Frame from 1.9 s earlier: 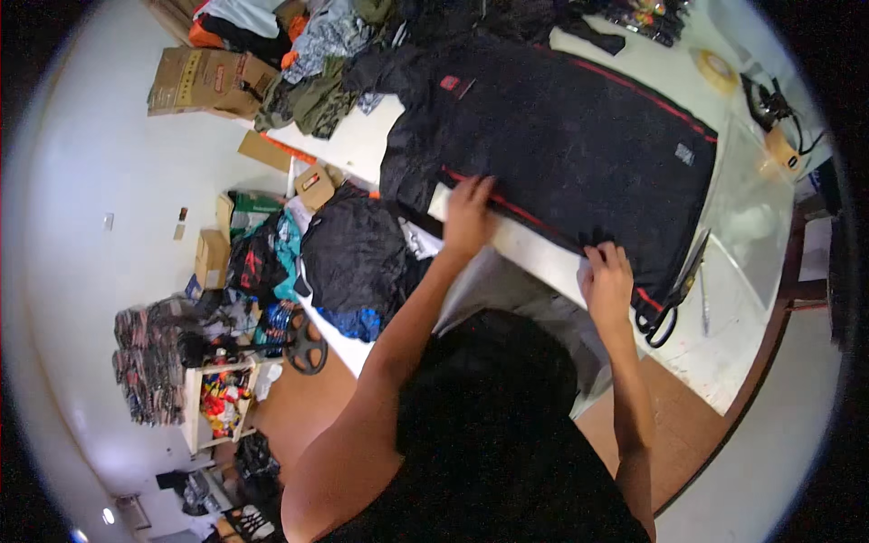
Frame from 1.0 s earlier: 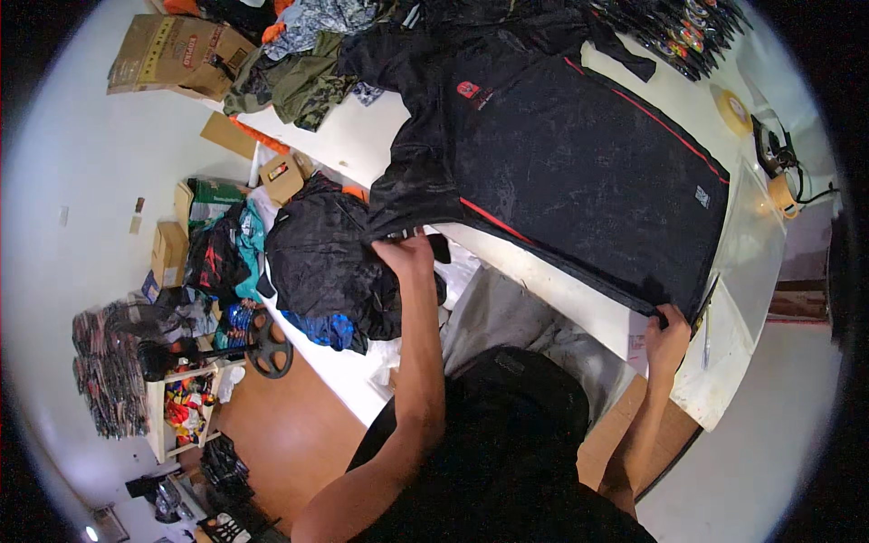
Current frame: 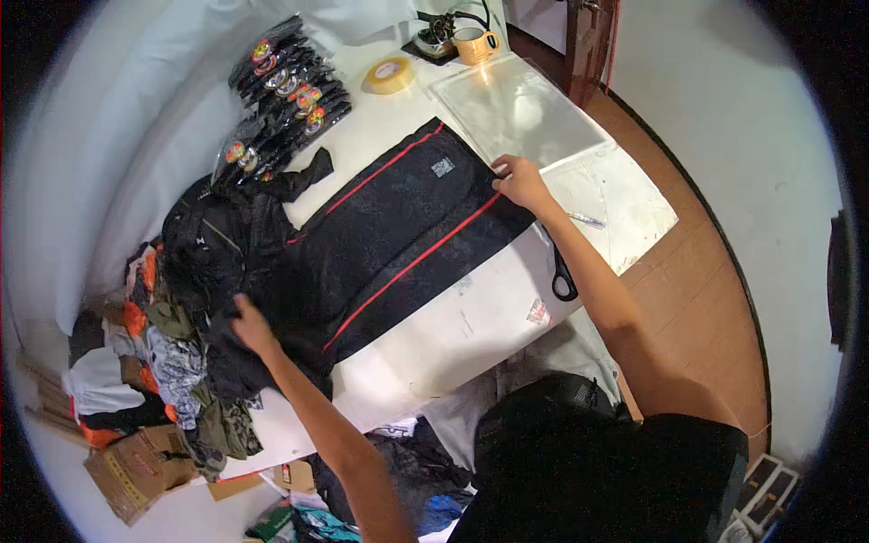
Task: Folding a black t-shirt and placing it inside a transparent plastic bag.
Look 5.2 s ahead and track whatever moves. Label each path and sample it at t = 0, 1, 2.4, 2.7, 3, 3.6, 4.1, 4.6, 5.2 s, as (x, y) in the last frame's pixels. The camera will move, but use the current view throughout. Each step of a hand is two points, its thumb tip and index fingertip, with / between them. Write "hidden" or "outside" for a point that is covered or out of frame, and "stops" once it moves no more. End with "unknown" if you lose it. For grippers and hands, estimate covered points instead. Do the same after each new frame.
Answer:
black long-sleeve shirt with red stripes: (369, 251) (361, 267) (337, 285) (350, 274) (358, 259) (367, 250) (352, 265) (335, 279) (314, 300)
left hand: (237, 295)/(241, 307) (393, 304)/(370, 289) (291, 369)/(285, 370) (283, 363)/(276, 360) (306, 313)/(293, 306) (350, 296)/(344, 294) (378, 285)/(351, 273) (291, 372)/(274, 375) (296, 364)/(289, 366)
right hand: (495, 180)/(493, 164) (444, 264)/(439, 230) (394, 291)/(381, 274) (475, 201)/(463, 194) (486, 199)/(479, 194) (475, 203)/(463, 195) (427, 247)/(418, 225) (382, 280)/(368, 261) (278, 291)/(279, 285)

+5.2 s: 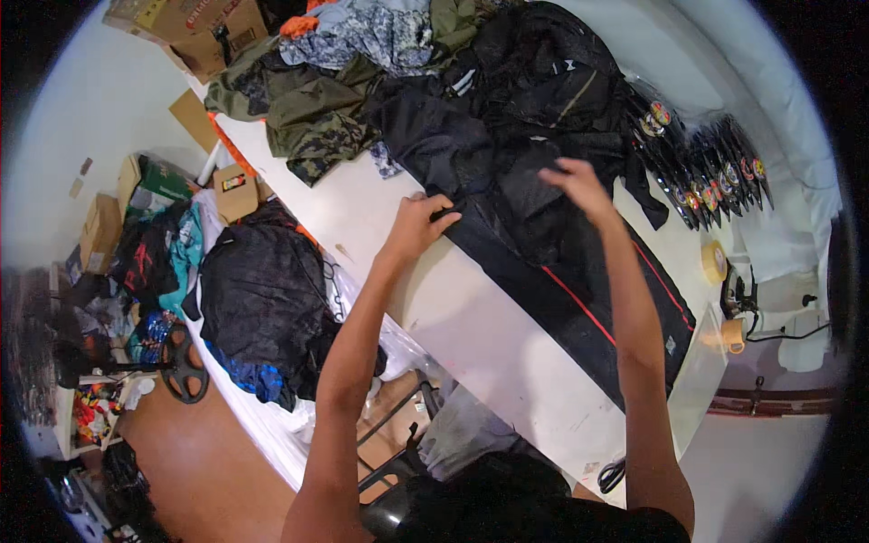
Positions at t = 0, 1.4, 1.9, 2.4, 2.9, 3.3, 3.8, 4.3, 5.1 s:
black long-sleeve shirt with red stripes: (570, 251) (576, 247) (583, 262) (591, 271) (626, 301) (632, 311) (624, 312) stops
left hand: (458, 218)/(450, 206) (412, 196)/(410, 197) (441, 206)/(441, 211) (414, 207)/(408, 195) (547, 270)/(554, 259) (576, 281)/(585, 266) (567, 330)/(581, 298) (574, 348)/(588, 318) (561, 334)/(567, 302)
right hand: (542, 178)/(542, 173) (564, 271)/(567, 259) (574, 327)/(592, 308) (596, 342)/(618, 321) (625, 369)/(634, 356) (622, 355)/(637, 343) (605, 372)/(632, 359) (604, 381)/(629, 376) (612, 385)/(638, 378)

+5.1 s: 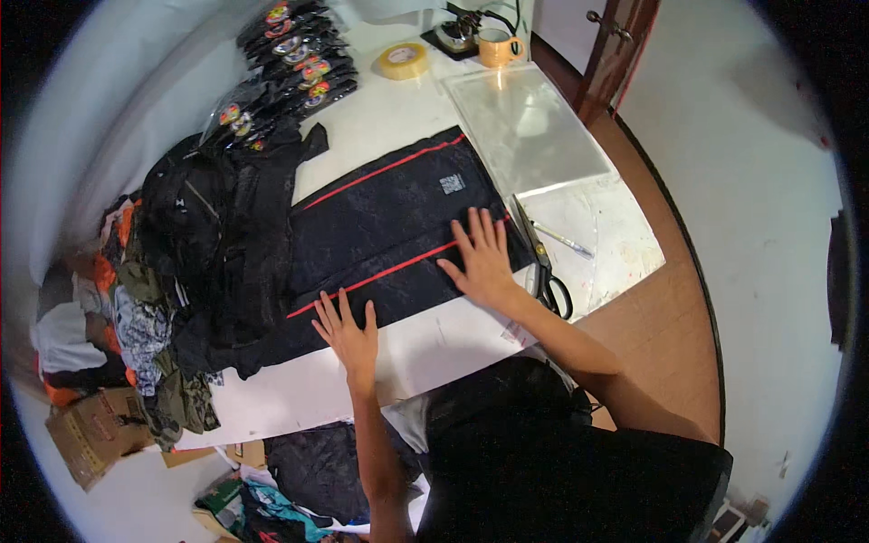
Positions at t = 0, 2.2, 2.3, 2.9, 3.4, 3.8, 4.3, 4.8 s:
black long-sleeve shirt with red stripes: (356, 244) (310, 270) (306, 274) (305, 285) (323, 273) (323, 278) (325, 272) (336, 268)
left hand: (367, 304)/(341, 290) (393, 286)/(371, 275) (376, 294)/(355, 285) (250, 364)/(255, 370) (256, 364)/(250, 372) (248, 335)/(225, 330) (249, 330)/(244, 330) (253, 348)/(248, 344)
right hand: (444, 262)/(456, 222) (386, 253)/(383, 228) (362, 254)/(357, 234) (267, 297)/(258, 294) (297, 230)/(287, 228) (269, 205)/(265, 201) (350, 157)/(336, 154) (487, 188)/(471, 179)

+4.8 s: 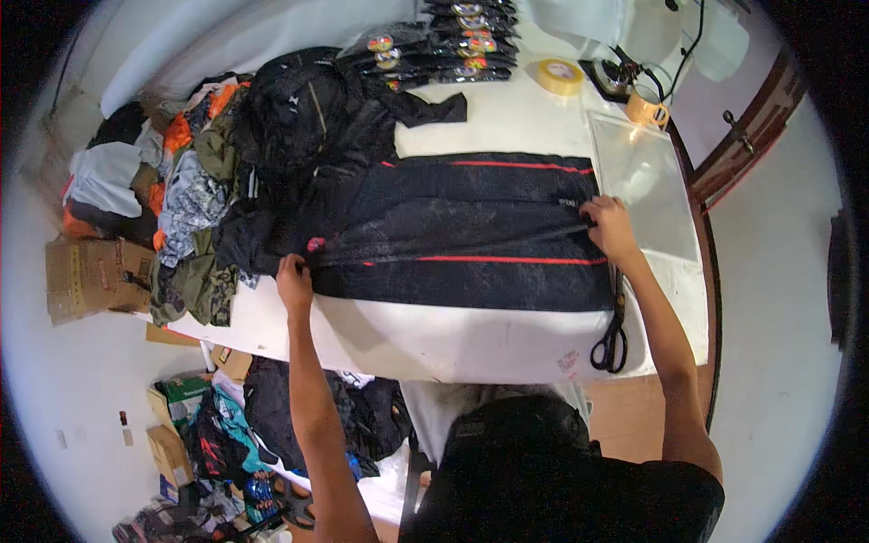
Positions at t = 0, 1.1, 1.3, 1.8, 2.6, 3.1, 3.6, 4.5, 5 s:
black long-sleeve shirt with red stripes: (432, 231) (444, 233) (442, 236) (438, 234) (449, 230) (439, 235) (421, 239) (412, 238) (405, 237)
left hand: (303, 269)/(300, 262) (350, 282)/(358, 267) (372, 281)/(377, 262) (381, 271)/(382, 259) (476, 241)/(470, 213) (492, 255)/(473, 219) (376, 256)/(350, 235) (293, 275)/(297, 286) (293, 285)/(284, 287)
right hand: (593, 227)/(584, 212) (584, 241)/(584, 227) (589, 237)/(588, 227) (585, 238)/(590, 229) (566, 241)/(568, 228) (502, 275)/(517, 238) (512, 271)/(527, 234) (382, 315)/(367, 287) (381, 326)/(365, 294)

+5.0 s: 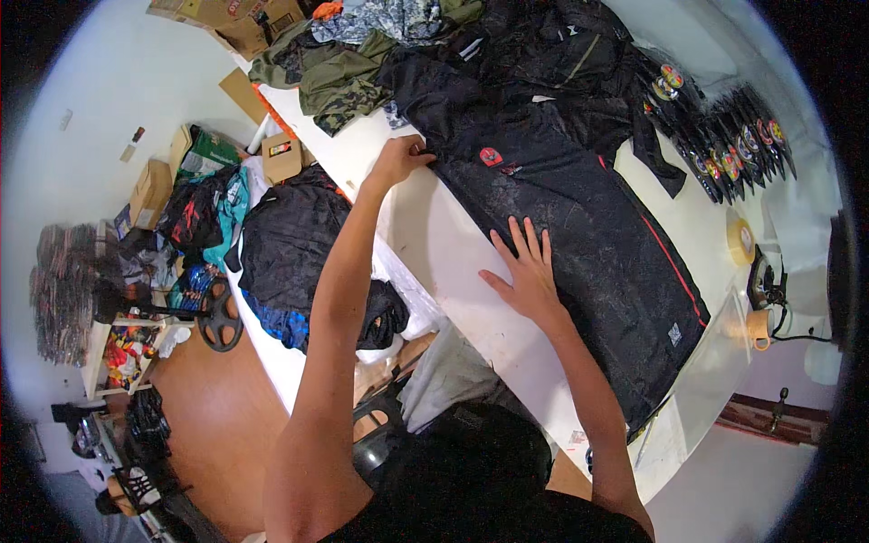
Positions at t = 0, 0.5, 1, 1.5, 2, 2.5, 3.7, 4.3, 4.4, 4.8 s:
black long-sleeve shirt with red stripes: (570, 228) (568, 236) (589, 251) (593, 252) (571, 230) (562, 233) (575, 263) (586, 276) (582, 273) (578, 273)
left hand: (436, 159)/(424, 152) (489, 214)/(473, 171) (550, 259)/(553, 218) (547, 252)/(548, 212) (531, 181)/(521, 151) (529, 124)/(524, 107) (515, 150)/(532, 133) (560, 200)/(566, 197) (555, 201)/(562, 197) (548, 206)/(552, 193)
right hand: (486, 272)/(499, 234) (564, 307)/(596, 282) (590, 310)/(625, 302) (625, 323)/(655, 325) (592, 254)/(617, 242) (599, 259)/(621, 245) (644, 377)/(653, 367) (638, 385)/(645, 373) (632, 385)/(639, 374) (631, 326)/(659, 323)

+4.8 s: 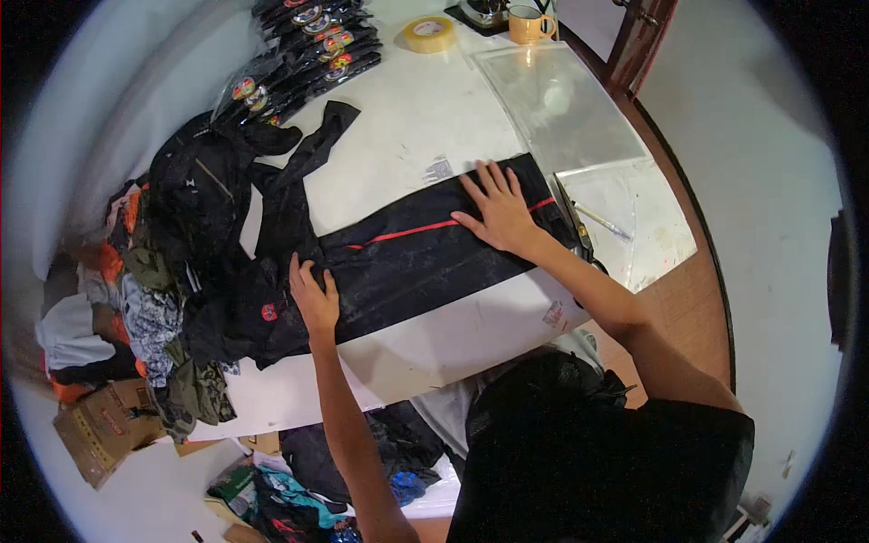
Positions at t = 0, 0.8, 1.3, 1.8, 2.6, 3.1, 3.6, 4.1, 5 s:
black long-sleeve shirt with red stripes: (387, 265) (371, 276) (334, 295) (310, 320) (307, 314) (258, 351) (345, 300) (383, 277) (377, 278)
left hand: (323, 272)/(311, 266) (302, 303)/(284, 298) (297, 299)/(274, 297) (272, 311)/(243, 285) (270, 311)/(257, 280) (278, 320)/(266, 294) (301, 302)/(295, 297) (290, 271)/(286, 270) (276, 266)/(271, 274)
right hand: (459, 215)/(468, 177) (339, 156)/(336, 129) (254, 178)/(254, 176) (359, 442)/(357, 421) (357, 435)/(333, 431) (348, 404)/(291, 399) (465, 220)/(441, 188) (540, 195)/(538, 187) (546, 194)/(545, 179)

